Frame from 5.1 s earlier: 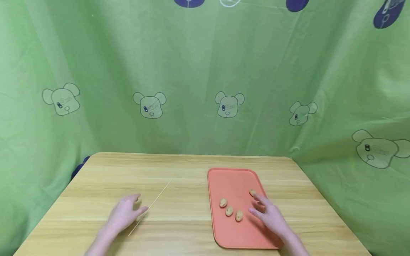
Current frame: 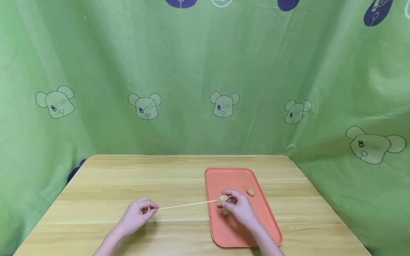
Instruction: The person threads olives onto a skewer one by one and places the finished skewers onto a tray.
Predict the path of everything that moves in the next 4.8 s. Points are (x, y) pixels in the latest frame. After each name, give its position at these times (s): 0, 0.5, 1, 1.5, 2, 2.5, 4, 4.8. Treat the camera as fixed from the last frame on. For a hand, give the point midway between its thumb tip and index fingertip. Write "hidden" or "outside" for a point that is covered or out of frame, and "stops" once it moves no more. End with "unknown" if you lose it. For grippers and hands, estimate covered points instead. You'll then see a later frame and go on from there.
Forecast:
thin wooden skewer: (180, 206) (183, 207) (186, 206) (189, 206) (191, 206) (191, 205) (196, 203) (200, 204)
left hand: (169, 208) (172, 209) (175, 208) (178, 208) (180, 208) (179, 205) (182, 204) (186, 205)

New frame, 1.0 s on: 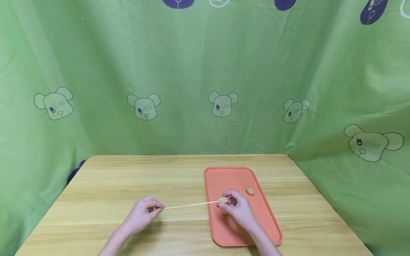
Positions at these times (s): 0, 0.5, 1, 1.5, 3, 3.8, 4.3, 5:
thin wooden skewer: (185, 206) (189, 206) (191, 206) (190, 205) (195, 202) (199, 203) (201, 205) (205, 205)
tan olive: (222, 201) (222, 201) (221, 202) (222, 203) (220, 201) (216, 202) (213, 204) (206, 205)
left hand: (174, 208) (178, 208) (179, 208) (179, 204) (182, 204) (185, 205) (187, 205) (190, 206)
right hand: (230, 200) (229, 201) (228, 202) (231, 202) (231, 200) (227, 201) (223, 203) (217, 204)

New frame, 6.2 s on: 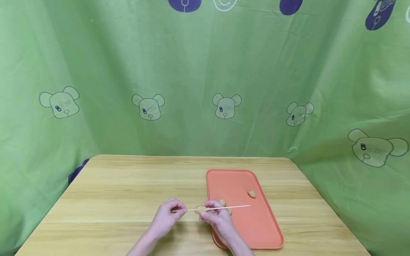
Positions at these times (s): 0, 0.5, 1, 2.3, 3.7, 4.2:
thin wooden skewer: (211, 208) (210, 208) (207, 205) (195, 201) stops
tan olive: (201, 209) (199, 210) (196, 208) (185, 204) stops
tan olive: (230, 212) (230, 212) (230, 212) (230, 212) (230, 208) (232, 199)
left hand: (197, 208) (198, 210) (195, 206) (183, 205) stops
right hand: (212, 209) (210, 209) (210, 208) (242, 201) (239, 205) (243, 198)

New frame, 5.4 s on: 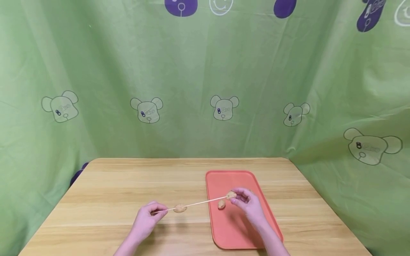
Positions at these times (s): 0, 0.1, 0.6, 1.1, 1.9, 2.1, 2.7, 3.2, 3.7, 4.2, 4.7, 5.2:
tan olive: (231, 196) (231, 196) (229, 197) (227, 197) (223, 198) (223, 198) (221, 199) (220, 199) (218, 200) (216, 201) (212, 201) (209, 203)
right hand: (241, 194) (241, 194) (239, 195) (238, 195) (234, 197) (233, 198) (231, 199) (230, 198) (229, 199) (226, 200) (223, 201) (219, 202)

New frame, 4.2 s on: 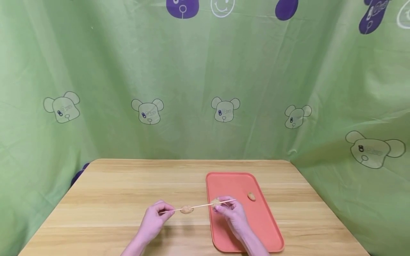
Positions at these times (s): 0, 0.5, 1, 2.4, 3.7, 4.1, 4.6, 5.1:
tan olive: (216, 203) (212, 203) (209, 205) (203, 209) (200, 204) (198, 204) stops
right hand: (226, 202) (223, 203) (219, 204) (213, 208) (227, 205) (235, 199) (234, 201) (231, 205)

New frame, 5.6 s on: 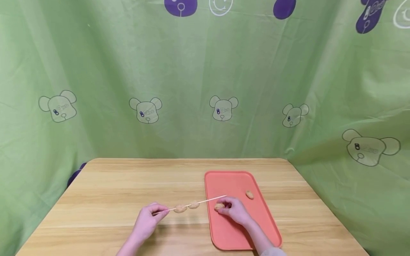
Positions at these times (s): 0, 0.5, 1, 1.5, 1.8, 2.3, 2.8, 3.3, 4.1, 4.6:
thin wooden skewer: (190, 205) (189, 205) (187, 205) (185, 206) (184, 208) stops
tan olive: (180, 209) (179, 209) (177, 210) (176, 211) (174, 213) stops
tan olive: (193, 206) (192, 206) (190, 205) (189, 207) (188, 208) stops
tan olive: (219, 206) (222, 205) (223, 203) (223, 202) (224, 200) (225, 200) (226, 200) (225, 200) stops
left hand: (180, 209) (179, 210) (178, 211) (176, 211) (174, 213) stops
right hand: (227, 205) (230, 203) (231, 200) (233, 199) (234, 198) (235, 197) (235, 198) (234, 198) stops

